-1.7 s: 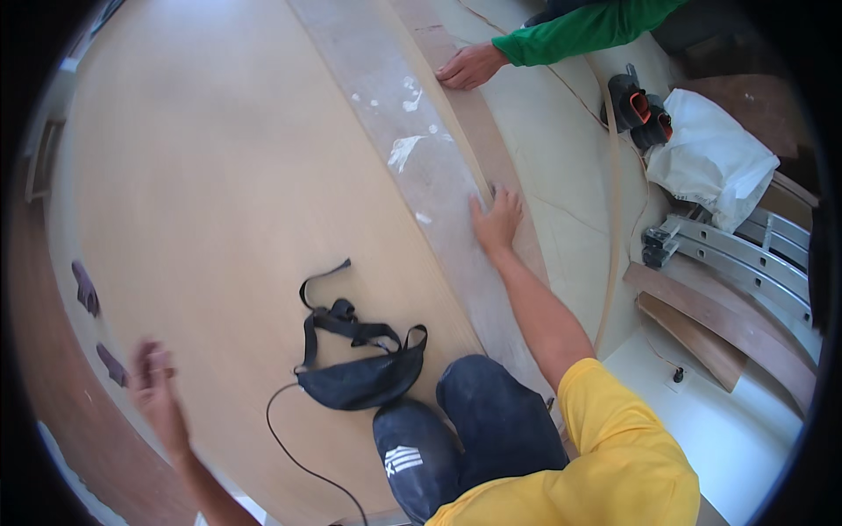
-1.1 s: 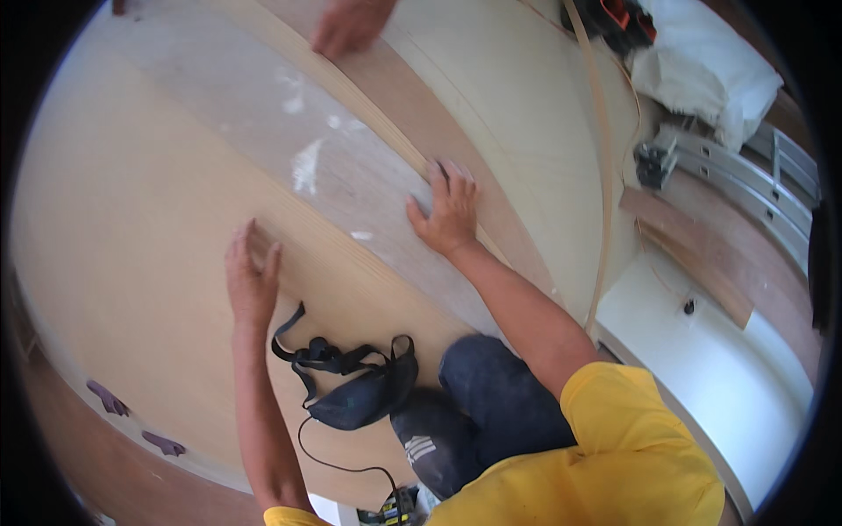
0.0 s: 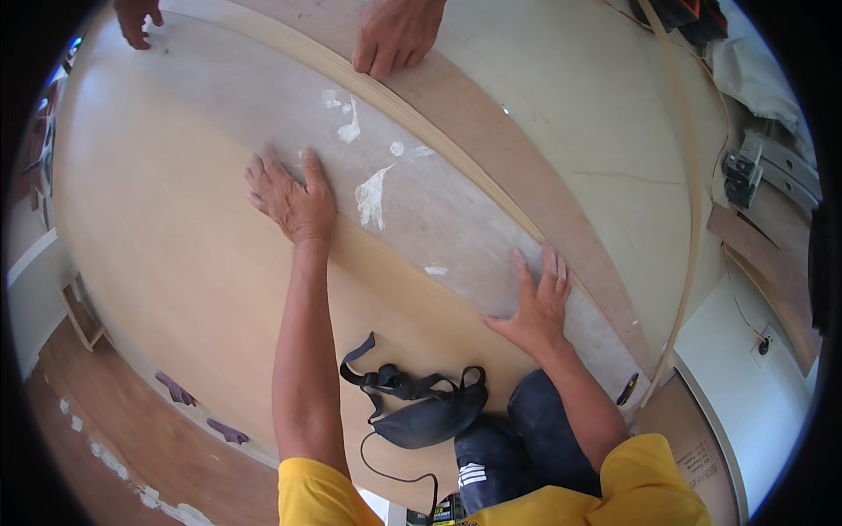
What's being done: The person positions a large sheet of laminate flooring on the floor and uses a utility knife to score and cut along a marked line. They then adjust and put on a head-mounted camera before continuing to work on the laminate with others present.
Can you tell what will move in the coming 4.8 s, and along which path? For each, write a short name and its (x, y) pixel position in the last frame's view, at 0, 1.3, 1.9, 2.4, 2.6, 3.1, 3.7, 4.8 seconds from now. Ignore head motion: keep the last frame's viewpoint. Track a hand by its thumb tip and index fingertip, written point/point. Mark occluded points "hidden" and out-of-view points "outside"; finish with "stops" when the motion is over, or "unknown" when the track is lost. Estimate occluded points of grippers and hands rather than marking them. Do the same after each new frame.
yellow and black utility knife: (628, 388) (628, 388) (628, 388) (620, 372) (622, 264) (547, 100) stops
long whitish plywood guide board with paint spots: (392, 197) (383, 171) (389, 184) stops
left hand: (311, 151)/(261, 147) (325, 167)/(273, 149) (297, 157)/(252, 143) (296, 158)/(254, 145) (315, 153)/(265, 138) (312, 149)/(271, 137) (313, 51)/(236, 69) (315, 50)/(250, 53)
right hand: (491, 314)/(519, 247) (487, 317)/(513, 250) (575, 328)/(594, 305) (607, 383)/(619, 372) (606, 274)/(618, 262) (547, 132)/(560, 104) (552, 139)/(564, 107) (553, 138)/(562, 105)

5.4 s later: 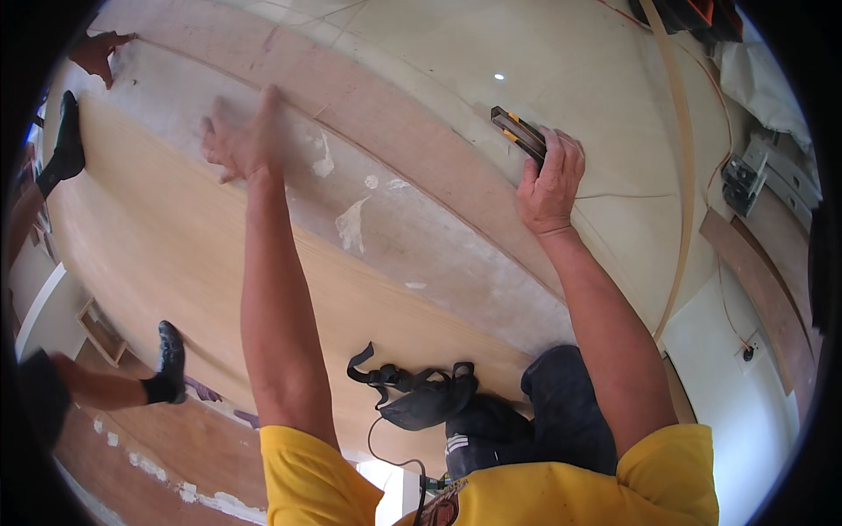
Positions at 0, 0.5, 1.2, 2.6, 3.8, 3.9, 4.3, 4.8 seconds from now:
yellow and black utility knife: (521, 135) (517, 137) (364, 161) (354, 197) (325, 123) stops
left hand: (278, 87)/(216, 101) (281, 86)/(221, 98) (284, 90)/(224, 100) (241, 110)/(222, 107) unknown
right hand: (533, 158)/(543, 127) (529, 155)/(544, 126) (405, 199)/(399, 174) (411, 236)/(394, 218) (369, 163)/(377, 141) (368, 165)/(375, 144) (376, 169)/(374, 139) (378, 162)/(381, 151)

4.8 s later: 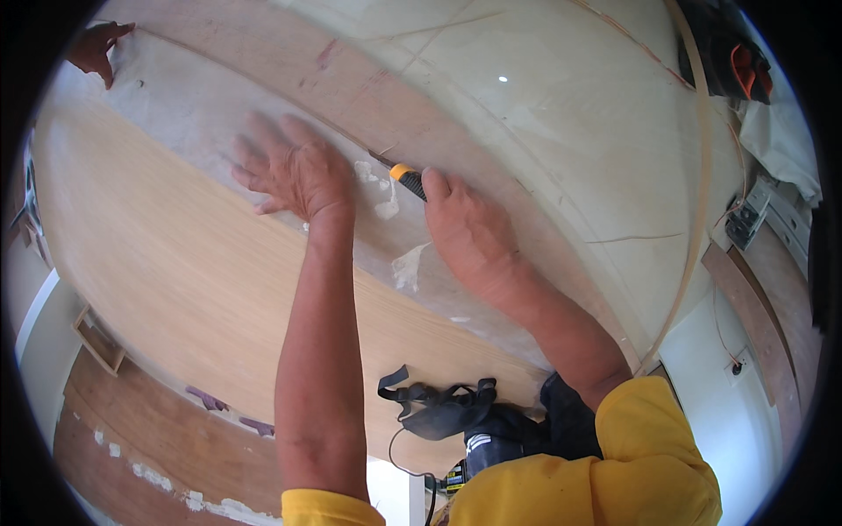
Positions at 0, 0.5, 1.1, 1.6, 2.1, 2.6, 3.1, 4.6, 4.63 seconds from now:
yellow and black utility knife: (413, 183) (410, 183) (432, 181) (405, 176) (398, 175) (431, 200) (402, 167) (412, 173) (408, 173)
right hand: (436, 202)/(440, 191) (442, 209)/(445, 197) (439, 209)/(451, 194) (420, 198)/(430, 184) (429, 200)/(433, 190) (453, 225)/(461, 216) (413, 186)/(425, 174) (418, 194)/(435, 185) (415, 194)/(432, 186)

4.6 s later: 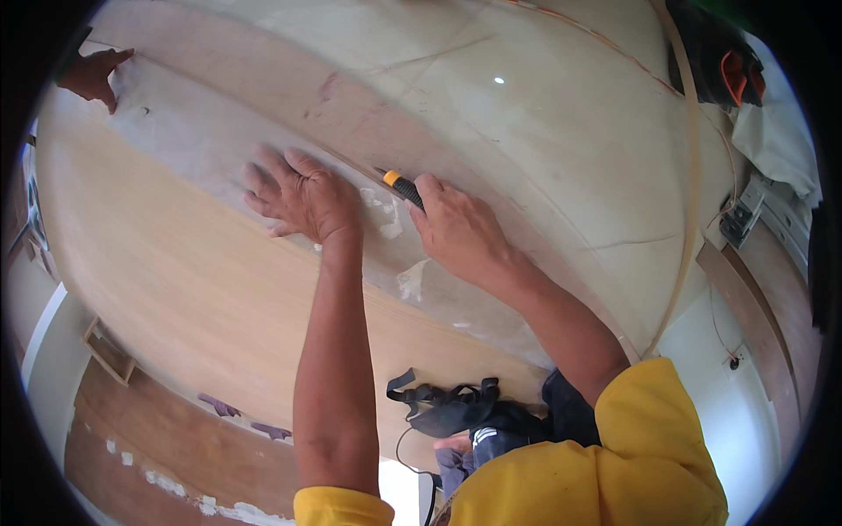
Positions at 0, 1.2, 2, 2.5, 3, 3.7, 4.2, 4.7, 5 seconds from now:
yellow and black utility knife: (408, 189) (405, 199) (389, 187) (383, 188) (409, 202) (384, 188) (386, 186) (386, 190) (439, 222)
right hand: (415, 209)/(430, 200) (427, 224)/(438, 214) (399, 206)/(414, 195) (408, 207)/(413, 201) (436, 227)/(437, 217) (397, 206)/(409, 196) (401, 207)/(412, 196) (415, 211)/(418, 199) (459, 242)/(462, 232)

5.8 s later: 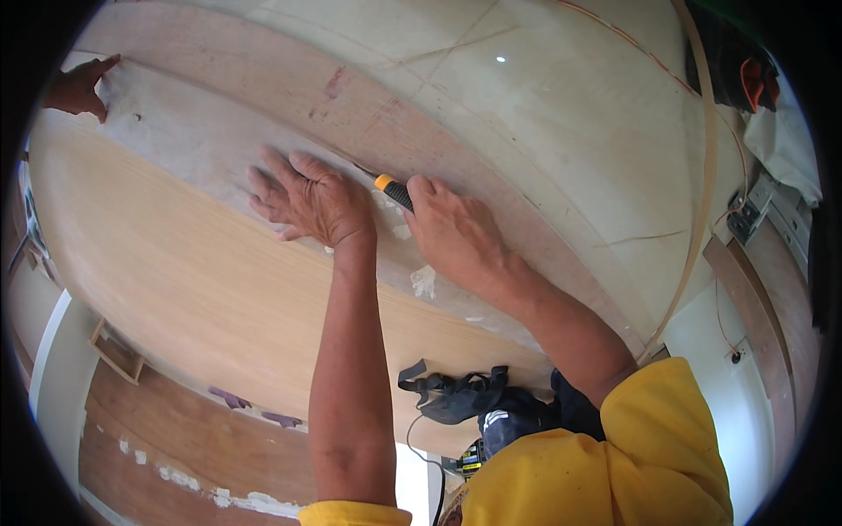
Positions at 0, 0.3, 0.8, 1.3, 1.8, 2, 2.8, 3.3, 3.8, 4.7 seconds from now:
yellow and black utility knife: (397, 193) (395, 189) (389, 188) (409, 198) (454, 226) (429, 194) (394, 181) (391, 187) (445, 191) (444, 192)
right hand: (410, 214)/(423, 201) (409, 211)/(422, 199) (422, 211)/(424, 200) (430, 223)/(439, 214) (472, 246)/(477, 235) (434, 213)/(450, 202) (415, 204)/(427, 193) (419, 209)/(424, 199) (450, 214)/(465, 207) (444, 210)/(458, 204)

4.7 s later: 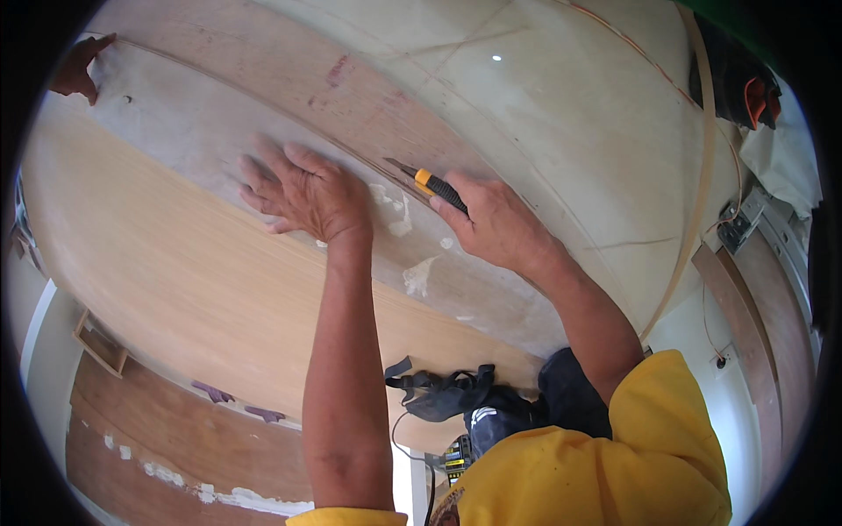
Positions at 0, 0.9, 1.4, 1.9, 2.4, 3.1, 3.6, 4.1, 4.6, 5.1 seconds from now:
yellow and black utility knife: (442, 189) (409, 187) (399, 186) (393, 182) (405, 188) (394, 184) (414, 189) (392, 182) (399, 191) (410, 150)
right hand: (441, 207)/(456, 202) (415, 206)/(431, 197) (409, 206)/(425, 195) (416, 208)/(425, 197) (414, 208)/(430, 195) (406, 206)/(423, 195) (417, 214)/(435, 205) (404, 206)/(418, 194) (420, 214)/(431, 204) (407, 186)/(433, 163)

